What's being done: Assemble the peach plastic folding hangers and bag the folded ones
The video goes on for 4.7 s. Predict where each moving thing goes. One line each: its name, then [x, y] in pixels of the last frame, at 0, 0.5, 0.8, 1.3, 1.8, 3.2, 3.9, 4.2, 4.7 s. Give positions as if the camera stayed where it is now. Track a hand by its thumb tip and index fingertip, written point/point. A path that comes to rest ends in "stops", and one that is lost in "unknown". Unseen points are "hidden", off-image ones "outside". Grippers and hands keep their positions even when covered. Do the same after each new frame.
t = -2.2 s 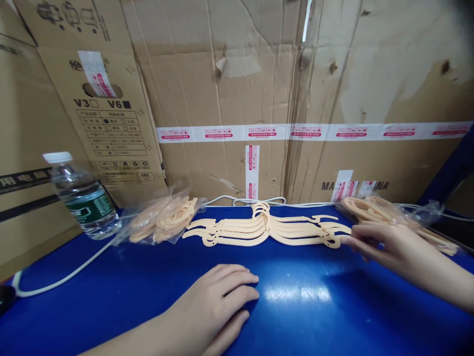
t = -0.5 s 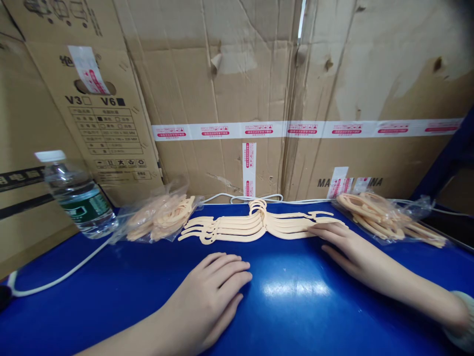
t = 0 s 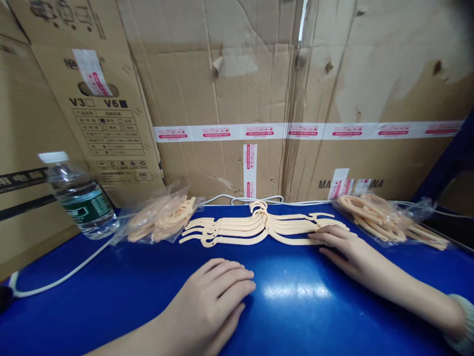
peach plastic folding hanger: [267, 232] [269, 234] [270, 225] [270, 226] [265, 229] [262, 303] [275, 296] [278, 294] [273, 297]
left hand: [238, 298]/[260, 290] [238, 303]/[262, 292] [235, 277]/[245, 268] [227, 260]/[223, 228] [233, 251]/[236, 247] [243, 264]/[228, 275] [260, 312]/[271, 279] [261, 311]/[271, 275] [247, 321]/[261, 267]
right hand: [320, 246]/[306, 241] [317, 247]/[316, 253] [320, 245]/[321, 248] [324, 245]/[319, 240] [345, 246]/[319, 236] [302, 320]/[285, 299] [309, 338]/[276, 287] [309, 331]/[282, 291] [302, 301]/[281, 263]

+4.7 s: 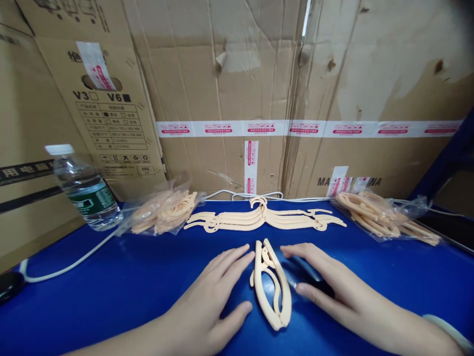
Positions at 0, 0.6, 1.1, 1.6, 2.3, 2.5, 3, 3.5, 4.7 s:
peach plastic folding hanger: [272, 285] [266, 279] [262, 276] [261, 273] [261, 272] [260, 272] stops
left hand: [247, 306]/[260, 257] [240, 291]/[256, 276] [241, 293]/[261, 271] [239, 290]/[259, 268] [239, 284]/[250, 271] [239, 282]/[250, 271] [238, 279]/[248, 266] [236, 277]/[248, 267] [230, 265]/[238, 247]
right hand: [299, 287]/[279, 254] [301, 304]/[271, 272] [301, 315]/[270, 277] [299, 312]/[271, 272] [301, 314]/[272, 271] [299, 308]/[270, 271] [301, 296]/[281, 274] [314, 240]/[321, 250] [314, 234]/[317, 238]

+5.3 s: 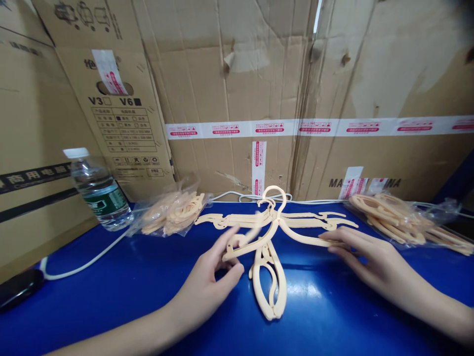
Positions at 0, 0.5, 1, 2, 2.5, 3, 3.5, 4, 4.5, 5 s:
peach plastic folding hanger: [269, 281] [269, 281] [269, 281] [269, 281] [269, 281] [269, 281] [268, 278] [262, 267] stops
peach plastic folding hanger: [277, 222] [273, 226] [279, 229] [281, 276] [289, 273] [289, 286] [295, 270] [295, 269] stops
left hand: [243, 260]/[239, 227] [240, 249]/[243, 238] [241, 251]/[242, 237] [259, 272]/[246, 258] [267, 301]/[270, 265] [269, 312]/[276, 269] [263, 326]/[282, 303] [265, 341]/[279, 309] [262, 340]/[281, 302] [232, 274]/[239, 280]
right hand: [333, 248]/[323, 242] [370, 254]/[331, 235] [334, 247]/[324, 230] [314, 300]/[291, 275] [322, 314]/[294, 264] [327, 317]/[297, 284] [318, 305]/[294, 261] [321, 341]/[286, 278] [320, 342]/[286, 275] [319, 296]/[295, 262]

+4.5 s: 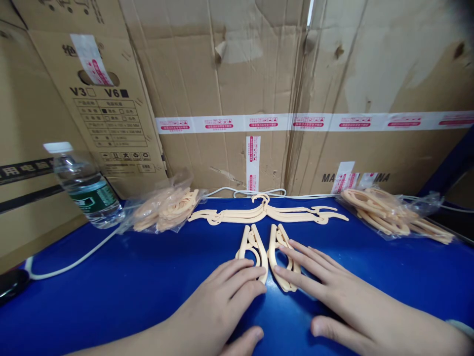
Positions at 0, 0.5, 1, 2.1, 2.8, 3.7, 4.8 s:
left hand: [254, 331]/[273, 294] [225, 269]/[232, 274] [222, 277]/[231, 280] [229, 269]/[233, 275] [226, 260]/[232, 261] [225, 260]/[232, 262] [232, 260]/[232, 256]
right hand: [308, 330]/[278, 268] [308, 286]/[286, 256] [309, 292]/[284, 265] [310, 291]/[285, 265] [309, 286]/[303, 288] [315, 251]/[323, 257] [318, 234]/[312, 231]

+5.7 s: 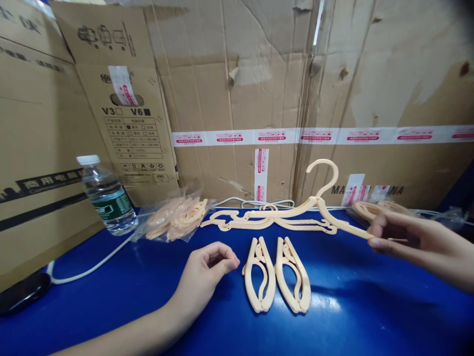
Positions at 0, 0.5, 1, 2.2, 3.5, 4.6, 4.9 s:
peach plastic folding hanger: [315, 202] [304, 216] [285, 226] [286, 252] [292, 296] [313, 322] [317, 316]
left hand: [237, 258]/[233, 264] [237, 249]/[227, 241] [239, 254]/[242, 242] [238, 248]/[242, 251] [269, 301]/[280, 282] [272, 348]/[286, 273] outside/[284, 279]
right hand: [367, 239]/[377, 245] [356, 250]/[370, 259] [343, 261]/[333, 255] [341, 253]/[329, 242] [340, 341]/[304, 263] [347, 355]/[304, 278] [351, 340]/[303, 262]

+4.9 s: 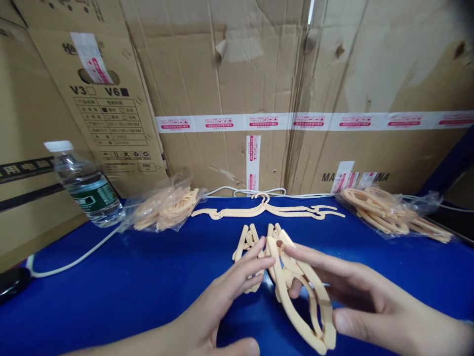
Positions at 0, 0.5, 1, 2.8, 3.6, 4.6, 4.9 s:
peach plastic folding hanger: [248, 254] [248, 254] [248, 254] [245, 258] [237, 246] stops
peach plastic folding hanger: [300, 295] [314, 251] [320, 253] hidden [293, 243] stops
peach plastic folding hanger: [265, 207] [265, 207] [265, 207] [265, 207] [265, 207] [279, 186] [282, 188]
left hand: [263, 344]/[270, 262] [250, 321]/[268, 265] [241, 300]/[267, 272] [262, 354]/[282, 304] [240, 270]/[249, 240] [227, 239]/[229, 231] [216, 223]/[206, 206]
right hand: [331, 314]/[290, 246] [312, 262]/[301, 224] [314, 268]/[300, 237] unknown

